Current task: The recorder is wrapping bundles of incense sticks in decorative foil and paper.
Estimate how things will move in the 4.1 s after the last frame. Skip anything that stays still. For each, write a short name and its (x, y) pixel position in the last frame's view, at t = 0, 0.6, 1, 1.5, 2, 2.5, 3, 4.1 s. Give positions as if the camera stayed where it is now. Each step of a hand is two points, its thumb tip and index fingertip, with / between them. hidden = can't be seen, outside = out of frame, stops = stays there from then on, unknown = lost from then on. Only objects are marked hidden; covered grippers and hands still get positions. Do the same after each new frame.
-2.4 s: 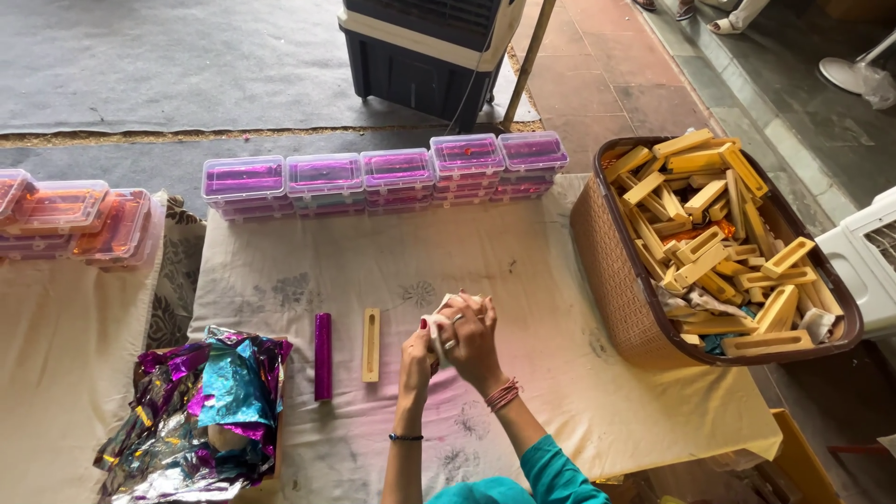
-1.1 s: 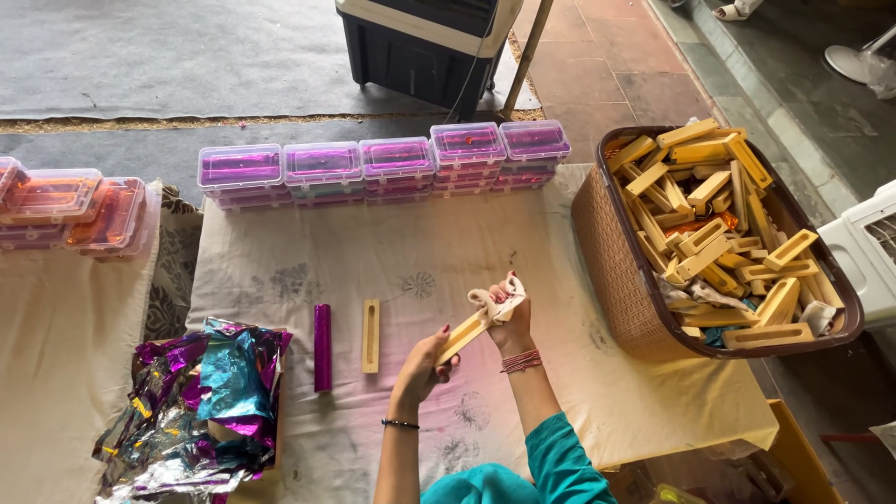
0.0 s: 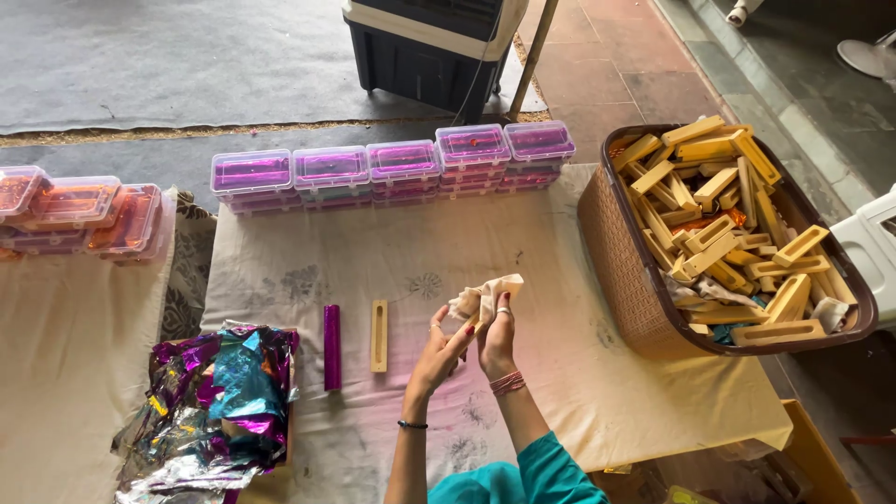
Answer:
white wiping cloth: (484, 297) (473, 299) (440, 337) (494, 285) (507, 270) (440, 302) hidden (464, 305)
slotted wooden holder piece: (472, 319) (454, 336) (439, 300) (464, 322) (475, 307) (446, 294) (447, 315) (450, 321)
left hand: (465, 328)/(445, 312) (421, 315)/(453, 322) (390, 322)/(392, 313) (443, 328)/(440, 316) (468, 337)/(462, 312) (416, 314)/(431, 334) (416, 312)/(450, 337) (422, 315)/(426, 346)
right hand: (506, 293)/(486, 287) (495, 294)/(471, 298) (438, 353)/(435, 330) (497, 287)/(487, 287) (512, 271)/(497, 268) (461, 315)/(448, 298) (462, 323)/(453, 317) (480, 306)/(469, 302)

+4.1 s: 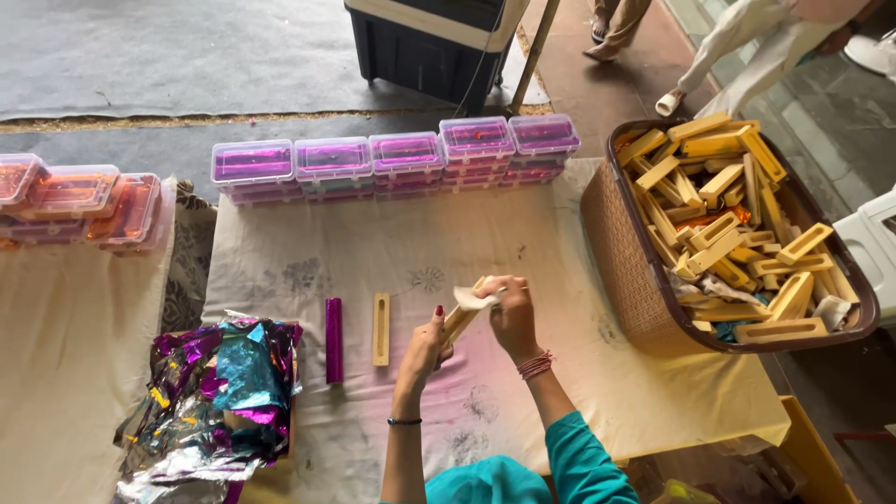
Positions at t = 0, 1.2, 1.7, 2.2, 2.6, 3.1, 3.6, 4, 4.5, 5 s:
white wiping cloth: (475, 298) (496, 276) (441, 328) (528, 328) stops
slotted wooden holder piece: (462, 314) (481, 311) (415, 308) (446, 326) (459, 336) (478, 343) (435, 346) (428, 360) (424, 362) (435, 333)
slotted wooden holder piece: (381, 329) (381, 329) (381, 329) (381, 329) (381, 329) (438, 364) (427, 368) (429, 377) hidden hidden
left hand: (434, 308)/(437, 339) (457, 313)/(464, 319) (415, 320)/(418, 308) (441, 321)/(451, 319) (403, 329)/(367, 314) (423, 375)/(423, 351) (408, 378)/(391, 347) (409, 379)/(400, 352) (407, 380)/(403, 355) (415, 348)/(414, 330)
right hand: (492, 299)/(481, 294) (509, 283)/(493, 278) (455, 329)/(451, 334) (479, 325)/(485, 311) (462, 359)/(464, 343) (486, 364)/(479, 364) (465, 354)/(458, 335) (456, 365)/(445, 348) (454, 366)/(440, 349) (461, 342)/(450, 324)

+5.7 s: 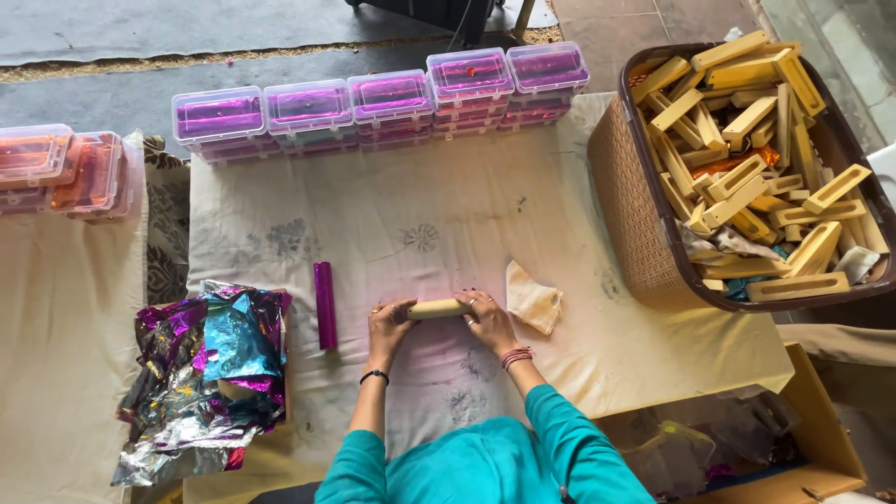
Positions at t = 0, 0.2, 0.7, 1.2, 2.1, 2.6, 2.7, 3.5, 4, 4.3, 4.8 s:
slotted wooden holder piece: (438, 308) (444, 308) (429, 312) (420, 313) (432, 300) (435, 299) (434, 299) (413, 312) (413, 312) (413, 312) (433, 307)
blue and silver foil sheet: (736, 288) (736, 288) (736, 288) (736, 288) (741, 283) (742, 274) (745, 273) (469, 313) (448, 320) (460, 368) (397, 383)
left hand: (418, 320)/(414, 300) (420, 321)/(413, 299) (416, 323)/(412, 302) (414, 327)/(409, 307) (417, 322)/(412, 305) (417, 321)/(412, 303) (417, 321)/(412, 303) (456, 324)/(443, 290) (403, 324)/(408, 323) (420, 341)/(384, 309) (370, 364)/(366, 360)
right hand: (466, 316)/(456, 295) (493, 306)/(495, 284) (760, 308)/(765, 297) (765, 298)/(801, 293) (767, 286)/(773, 274) (757, 283)/(752, 268) (761, 275)/(758, 269) (492, 294)/(505, 276) (496, 296)/(497, 296) (486, 323)/(483, 321) (453, 326)/(442, 294)

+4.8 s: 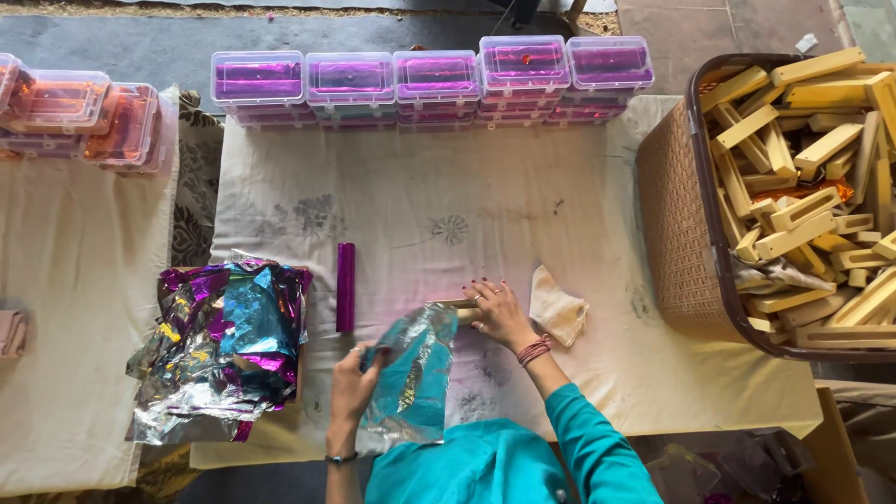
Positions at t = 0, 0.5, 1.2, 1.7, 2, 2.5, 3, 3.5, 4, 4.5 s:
slotted wooden holder piece: (466, 314) (454, 299) (564, 296) (451, 310) (442, 315) (439, 319) (436, 326) (438, 327) (440, 333) (446, 337)
slotted wooden holder piece: (456, 304) (498, 298) (559, 289) hidden hidden hidden hidden hidden hidden hidden
blue and silver foil sheet: (412, 375) (404, 360) (475, 300) (460, 290) (453, 291) stops
left hand: (386, 351)/(382, 346) (378, 338)/(374, 338) (443, 277)/(444, 282) (430, 277)/(426, 293) (415, 269)/(411, 261) (422, 330)/(409, 302) (419, 332)/(409, 305) (445, 362)/(425, 332) (431, 340)/(428, 333) (427, 315)/(425, 314)
right hand: (472, 323)/(466, 290) (478, 313)/(468, 291) (549, 320)/(563, 303) (480, 327)/(471, 305) (475, 331)/(465, 309) (470, 327)/(459, 305) (465, 328)/(455, 307) (465, 318)/(452, 302) (464, 319)/(452, 305) (463, 326)/(452, 308)

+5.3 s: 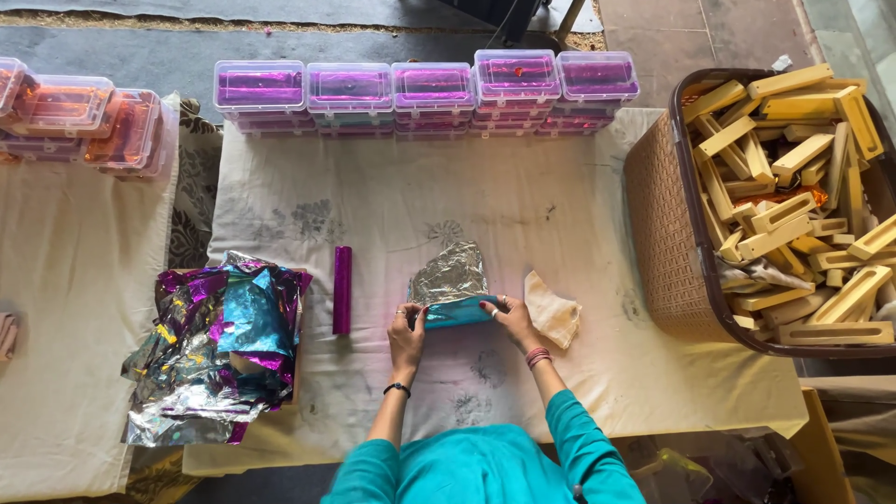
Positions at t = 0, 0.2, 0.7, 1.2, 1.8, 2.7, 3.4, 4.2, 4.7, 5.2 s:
left hand: (424, 309)/(419, 310) (421, 308)/(415, 306) (431, 318)/(432, 304) (453, 327)/(457, 307) (453, 325)/(459, 313) (451, 326)/(460, 308) (455, 328)/(457, 307) (442, 325)/(438, 298) (441, 317)/(439, 298) (443, 310)/(439, 288)
right hand: (480, 307)/(479, 302) (480, 301)/(483, 300) (484, 303)/(483, 297) (482, 300)/(483, 295) (497, 308)/(502, 300) (477, 326)/(470, 305) (476, 323)/(471, 306) (470, 308)/(472, 298) (464, 308)/(465, 295) (467, 304)/(464, 284)

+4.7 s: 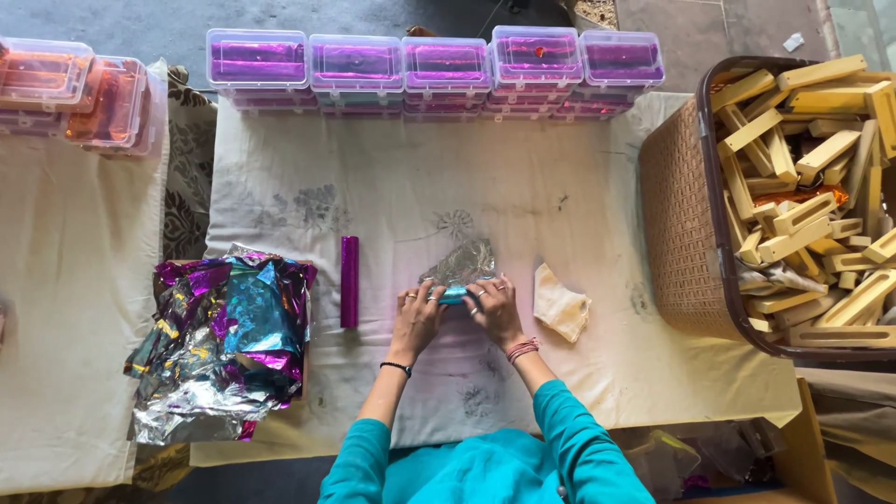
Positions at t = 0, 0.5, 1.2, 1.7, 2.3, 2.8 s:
left hand: (445, 307)/(443, 288) (448, 300)/(444, 278) (442, 289)/(440, 275) (427, 285)/(435, 268) stops
right hand: (469, 299)/(471, 285) (471, 294)/(470, 274) (475, 286)/(472, 267) (469, 264)/(477, 240) (474, 272)/(472, 269) (472, 298)/(468, 285)

